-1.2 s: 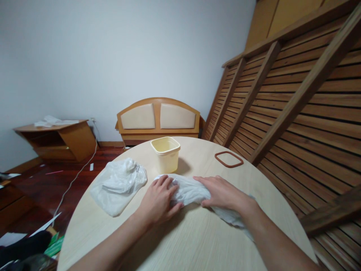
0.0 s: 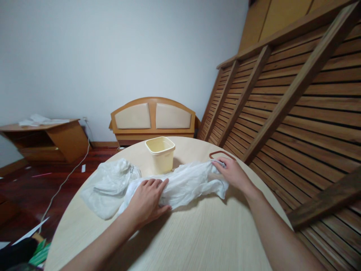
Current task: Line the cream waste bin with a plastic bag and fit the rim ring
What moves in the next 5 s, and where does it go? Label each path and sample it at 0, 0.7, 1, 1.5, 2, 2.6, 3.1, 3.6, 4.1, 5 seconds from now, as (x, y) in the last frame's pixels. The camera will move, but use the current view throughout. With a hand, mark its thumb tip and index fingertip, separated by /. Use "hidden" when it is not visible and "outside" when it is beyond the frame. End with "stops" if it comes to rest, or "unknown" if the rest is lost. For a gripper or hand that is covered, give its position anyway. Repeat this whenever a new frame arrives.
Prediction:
white plastic bag with crumpled waste inside: (180, 186) (179, 186) (178, 186) (181, 184) (178, 181) (177, 181) (178, 182) (178, 180) (183, 186) (183, 216)
left hand: (169, 207)/(169, 182) (170, 192)/(167, 183) (169, 189)/(170, 181) (172, 197)/(172, 182) (163, 188)/(161, 188) (163, 183)/(159, 189) (161, 184)/(159, 186) (163, 184)/(160, 187) (171, 194)/(168, 182) (167, 184)/(168, 183)
right hand: (213, 162)/(213, 167) (204, 166)/(205, 157) (201, 175)/(202, 175) (220, 152)/(218, 154) (216, 157)/(215, 157) (219, 188)/(215, 188) (200, 187)/(204, 188) (203, 169)/(205, 173) (224, 174)/(224, 171) (193, 185)/(196, 182)

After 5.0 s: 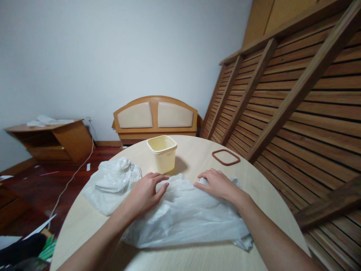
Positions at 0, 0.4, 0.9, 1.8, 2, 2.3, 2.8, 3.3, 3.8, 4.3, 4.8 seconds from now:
white plastic bag with crumpled waste inside: (185, 215) (180, 210) (175, 206) (205, 186) (207, 182) (208, 185) (209, 184) (205, 184) (203, 189) (204, 198) (201, 203)
left hand: (168, 183)/(169, 182) (156, 180)/(154, 184) (150, 168)/(148, 171) (178, 214)/(179, 185) (177, 214)/(181, 187) (169, 221)/(167, 184) (149, 202)/(154, 195) (161, 181)/(157, 186) (181, 216)/(187, 192) (187, 225)/(196, 192) (183, 214)/(184, 193)
right hand: (195, 184)/(198, 181) (199, 175)/(195, 178) (176, 237)/(166, 200) (193, 206)/(182, 177) (189, 207)/(182, 192) (188, 206)/(178, 175) (187, 197)/(178, 181) (193, 182)/(189, 180) (188, 189)/(187, 190) (193, 180)/(188, 168) (193, 183)/(200, 191)

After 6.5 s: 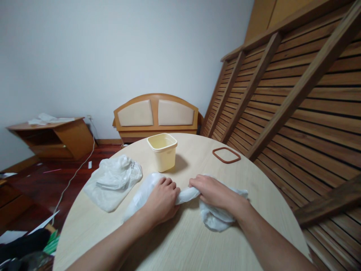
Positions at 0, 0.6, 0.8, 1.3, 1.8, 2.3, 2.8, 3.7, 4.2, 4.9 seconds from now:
white plastic bag with crumpled waste inside: (187, 196) (179, 188) (178, 189) (181, 192) (172, 190) (165, 197) (165, 199) (163, 211) (161, 210) (157, 214)
left hand: (178, 203)/(177, 198) (167, 191)/(170, 194) (169, 190)/(172, 192) (181, 203)/(183, 188) (184, 193)/(178, 200) (174, 178)/(180, 186) (171, 176)/(176, 165) (175, 195)/(179, 191) (178, 192)/(177, 192) (178, 192)/(176, 194)
right hand: (201, 191)/(191, 192) (214, 184)/(196, 173) (192, 202)/(181, 170) (192, 192)/(186, 192) (195, 187)/(191, 189) (194, 183)/(185, 168) (190, 185)/(179, 176) (187, 192)/(177, 193) (188, 191)/(179, 191) (184, 183)/(180, 185)

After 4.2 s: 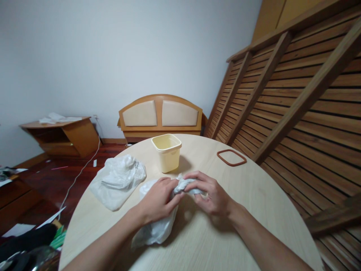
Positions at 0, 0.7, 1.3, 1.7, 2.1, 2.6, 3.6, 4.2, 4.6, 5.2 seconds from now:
left hand: (183, 194)/(181, 194) (183, 194)/(181, 195) (179, 188)/(179, 172) (176, 187)/(179, 179) (178, 189)/(181, 181) (181, 189)/(181, 186) (177, 191)/(183, 177) (181, 191)/(185, 189) (182, 190)/(179, 181) (177, 186)/(179, 179)
right hand: (193, 193)/(184, 193) (189, 185)/(185, 187) (189, 188)/(182, 178) (190, 187)/(184, 181) (189, 188)/(183, 182) (190, 185)/(184, 179) (189, 182)/(186, 180) (190, 181)/(189, 179) (191, 182)/(191, 182) (186, 184)/(184, 177)

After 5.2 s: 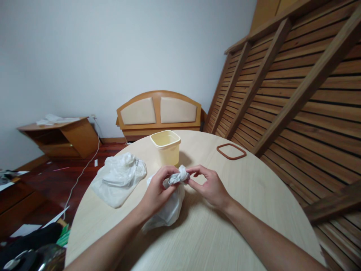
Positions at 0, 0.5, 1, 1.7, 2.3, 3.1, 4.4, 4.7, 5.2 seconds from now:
white plastic bag with crumpled waste inside: (170, 203) (170, 202) (171, 203) (172, 204) (175, 203) (183, 193) (213, 175) (252, 176) (258, 169)
left hand: (177, 182)/(179, 174) (174, 174)/(177, 174) (184, 181)/(185, 179) (183, 182)/(186, 176) (186, 190)/(184, 183) (189, 209)/(184, 172) (181, 189)/(182, 175) (183, 192)/(185, 184) (183, 193)/(186, 184)
right hand: (186, 179)/(184, 172) (187, 178)/(185, 172) (184, 185)/(181, 178) (184, 182)/(185, 181) (187, 177)/(187, 176) (195, 182)/(190, 168) (206, 179)/(209, 165) (233, 170)/(237, 163) (234, 163)/(239, 155)

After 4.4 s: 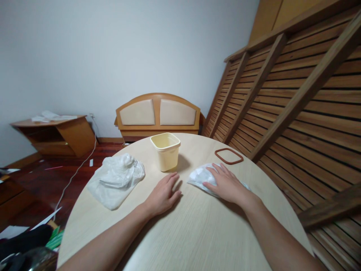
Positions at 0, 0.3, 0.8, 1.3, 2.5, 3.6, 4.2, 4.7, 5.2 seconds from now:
white plastic bag with crumpled waste inside: (212, 179) (249, 181) (254, 175) (250, 172) stops
empty white plastic bag: (116, 180) (116, 180) (116, 180) (116, 180) (115, 179) (173, 204) (185, 192) (189, 198) (187, 192)
left hand: (179, 192)/(181, 178) (181, 195)/(184, 187) (181, 196)/(184, 187) (181, 196)/(183, 187) (148, 178)/(142, 176) (169, 181)/(172, 182) (157, 166)/(160, 170) (163, 183)/(180, 177) (159, 177)/(156, 184)
right hand: (204, 183)/(207, 169) (231, 175)/(234, 167) (232, 167)/(237, 160) (230, 164)/(235, 157) (193, 178)/(193, 169) (190, 195)/(181, 184) (204, 169)/(201, 173) (205, 181)/(204, 181) (208, 166)/(207, 168)

